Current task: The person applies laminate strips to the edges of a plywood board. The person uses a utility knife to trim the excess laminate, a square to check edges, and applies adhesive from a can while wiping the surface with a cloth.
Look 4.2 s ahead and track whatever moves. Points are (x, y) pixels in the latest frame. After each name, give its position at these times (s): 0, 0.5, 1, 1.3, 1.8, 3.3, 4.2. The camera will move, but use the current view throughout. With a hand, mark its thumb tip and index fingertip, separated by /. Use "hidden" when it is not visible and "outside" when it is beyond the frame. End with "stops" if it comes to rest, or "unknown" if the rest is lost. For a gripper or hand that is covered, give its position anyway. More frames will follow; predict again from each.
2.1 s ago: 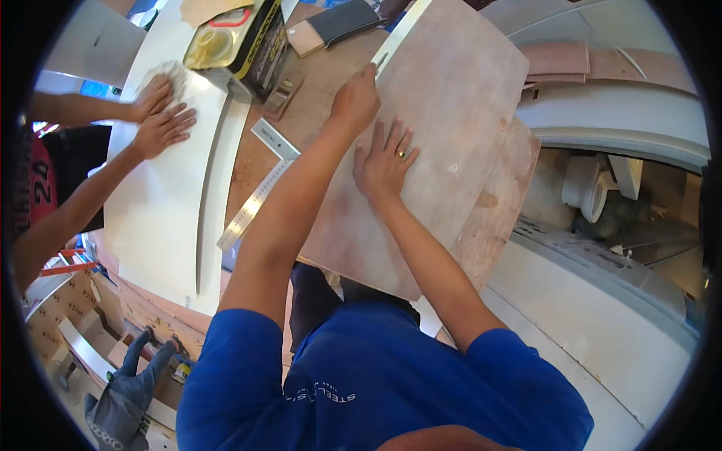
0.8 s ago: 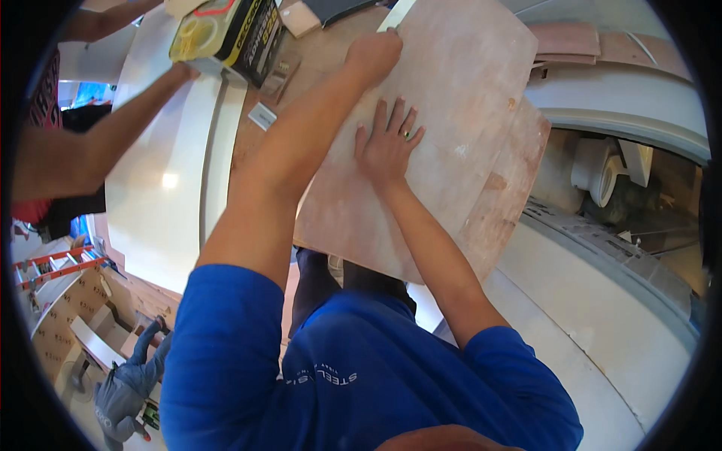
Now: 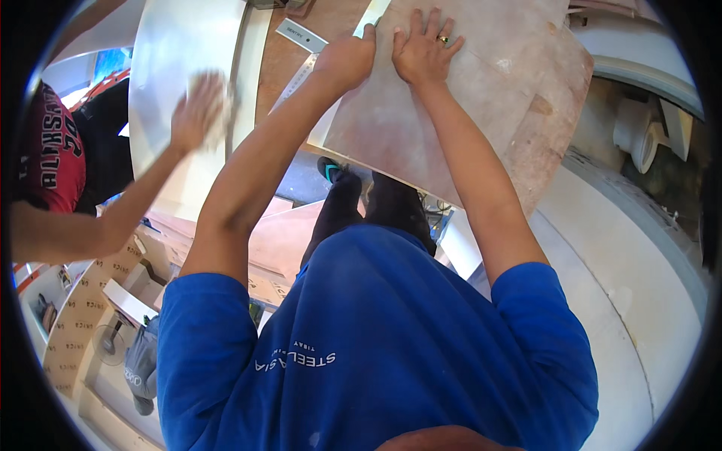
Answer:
utility knife: (371, 28) (346, 76) (321, 137) (274, 195) (309, 201) outside hidden
left hand: (360, 53)/(363, 33) (335, 104)/(341, 75) (309, 166)/(317, 133) (274, 226)/(273, 198) (312, 223)/(297, 199) outside outside
right hand: (397, 32)/(418, 10) (402, 31)/(421, 8) (403, 28)/(422, 7) (398, 26)/(419, 4) (402, 26)/(424, 5) (426, 31)/(438, 8) (427, 28)/(437, 6)

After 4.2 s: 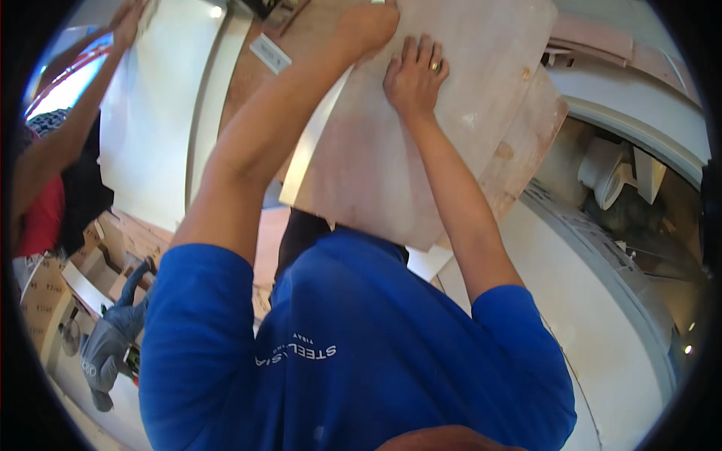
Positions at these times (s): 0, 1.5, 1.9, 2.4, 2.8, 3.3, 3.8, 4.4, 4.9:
utility knife: hidden (334, 74) (316, 101) (295, 135) (266, 177) (266, 210) (281, 191) (284, 173) (279, 211)
plywood board with white laminate: (426, 96) (422, 86) (423, 81) (422, 98) (422, 98) (410, 80) (399, 98) (392, 99) (427, 96)
left hand: (387, 13)/(382, 2) (321, 97)/(328, 70) (329, 85)/(330, 67) (279, 166)/(293, 133) (255, 206)/(258, 176) (271, 220)/(273, 217) (302, 185)/(299, 191) (307, 174)/(301, 179) (301, 207)/(293, 211)
right hand: (397, 59)/(413, 38) (327, 178)/(333, 121) (331, 166)/(339, 107) unknown

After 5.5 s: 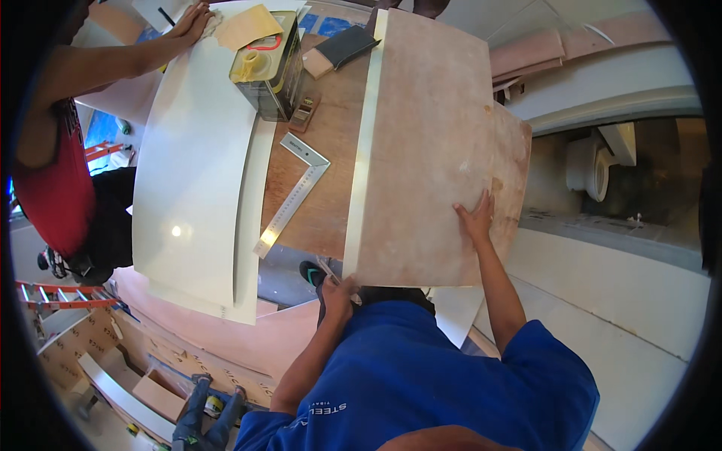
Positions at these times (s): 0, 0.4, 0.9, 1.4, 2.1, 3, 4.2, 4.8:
utility knife: (329, 273) (314, 293) (303, 327) (286, 312) (380, 56) (375, 54) (349, 173) (368, 74)
plywood board with white laminate: (426, 152) (420, 181) (410, 203) (403, 206) (410, 193) stops
left hand: (353, 276)/(345, 274) (337, 300)/(327, 302) (324, 333)/(312, 334) (305, 319)/(292, 320) (378, 70)/(376, 62) (379, 72)/(377, 62) (341, 200)/(344, 172) (357, 94)/(361, 77)
right hand: (454, 207)/(487, 189) (442, 242)/(477, 224) (431, 282)/(465, 263) (400, 137)/(413, 116) (388, 129)/(402, 111) stops

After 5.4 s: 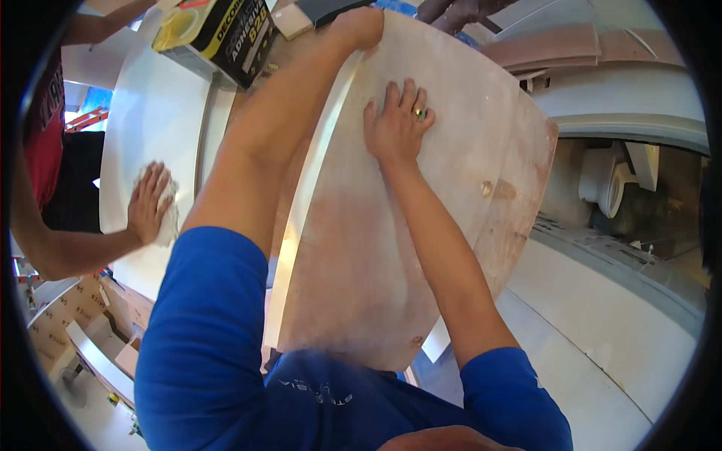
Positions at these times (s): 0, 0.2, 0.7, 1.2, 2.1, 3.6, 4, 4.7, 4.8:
utility knife: (332, 96) (326, 120) (312, 178) (269, 279) (273, 241) (343, 96) (352, 90) (287, 201) (286, 203)
plywood board with white laminate: (400, 178) (400, 178) (400, 178) (400, 178) (387, 216) (378, 189) stops
left hand: (371, 28)/(370, 24) (370, 40)/(361, 41) (298, 214)/(308, 176) (270, 293)/(266, 281) (277, 258)/(273, 269) (334, 117)/(339, 102) (344, 108)/(350, 93) (273, 231)/(282, 201) (275, 229)/(279, 200)
right hand: (372, 104)/(392, 85) (374, 104)/(394, 84) (370, 99)/(392, 80) (386, 106)/(402, 85) (407, 178)/(425, 155) (395, 120)/(416, 98) (392, 121)/(415, 100) (392, 122)/(415, 100) (357, 172)/(376, 140)

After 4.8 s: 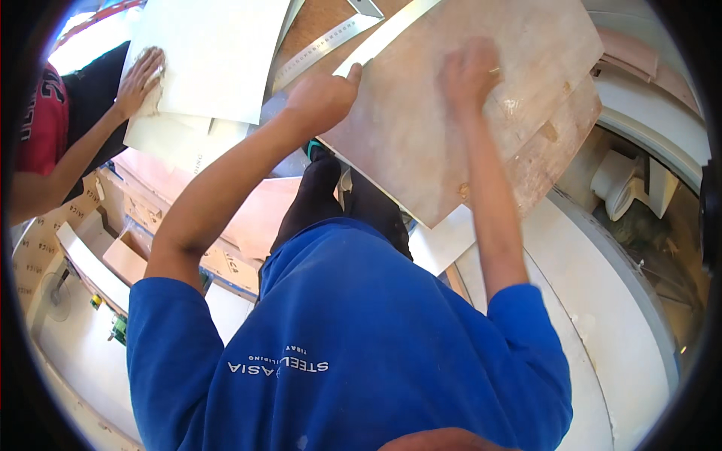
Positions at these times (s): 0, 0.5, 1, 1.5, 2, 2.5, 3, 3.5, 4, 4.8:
utility knife: (360, 68) (368, 59) (376, 50) (377, 56) (362, 72) (289, 110) (320, 105) (364, 69) (360, 73) (331, 90)
left hand: (341, 90)/(352, 64) (365, 70)/(362, 63) (359, 69)/(367, 48) (360, 79)/(373, 52) (346, 103)/(357, 71) (282, 148)/(287, 118) (316, 129)/(317, 112) (348, 99)/(359, 68) (346, 102)/(355, 72) (322, 108)/(325, 102)
right hand: (433, 63)/(459, 43) (368, 150)/(379, 91) (371, 141)/(389, 84) (372, 142)/(395, 85) (374, 140)/(394, 84) (372, 141)/(390, 81) (385, 140)/(401, 76) (379, 140)/(396, 81) (380, 138)/(396, 79) (422, 85)/(446, 46)

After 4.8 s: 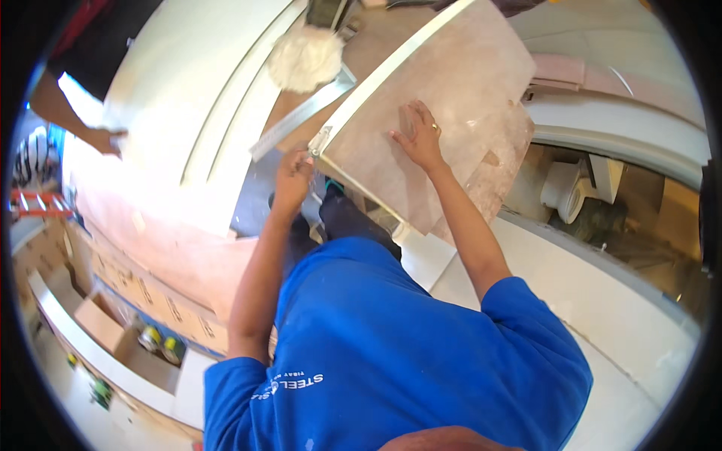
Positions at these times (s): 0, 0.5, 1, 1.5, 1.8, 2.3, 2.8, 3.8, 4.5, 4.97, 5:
utility knife: (316, 145) (336, 115) (327, 130) (332, 135) (307, 175) (277, 245) (249, 263) (430, 26) (385, 86) (435, 25) (436, 25)
plywood board with white laminate: (434, 113) (434, 113) (444, 102) (439, 99) (424, 125) (411, 145) (405, 152) stops
left hand: (309, 161)/(310, 156) (326, 128)/(328, 132) (319, 139)/(319, 143) (327, 143)/(327, 144) (297, 187)/(297, 189) (268, 254)/(271, 253) (241, 265)/(246, 257) (426, 37)/(425, 32) (372, 100)/(375, 90) (424, 35)/(426, 27) (425, 36)/(428, 28)
right hand: (389, 138)/(406, 105) (383, 157)/(409, 115) (435, 186)/(450, 186) (413, 212)/(409, 214) (394, 245)/(390, 245) (376, 307)/(375, 299) (385, 328)/(385, 319) (410, 96)/(426, 83) stops

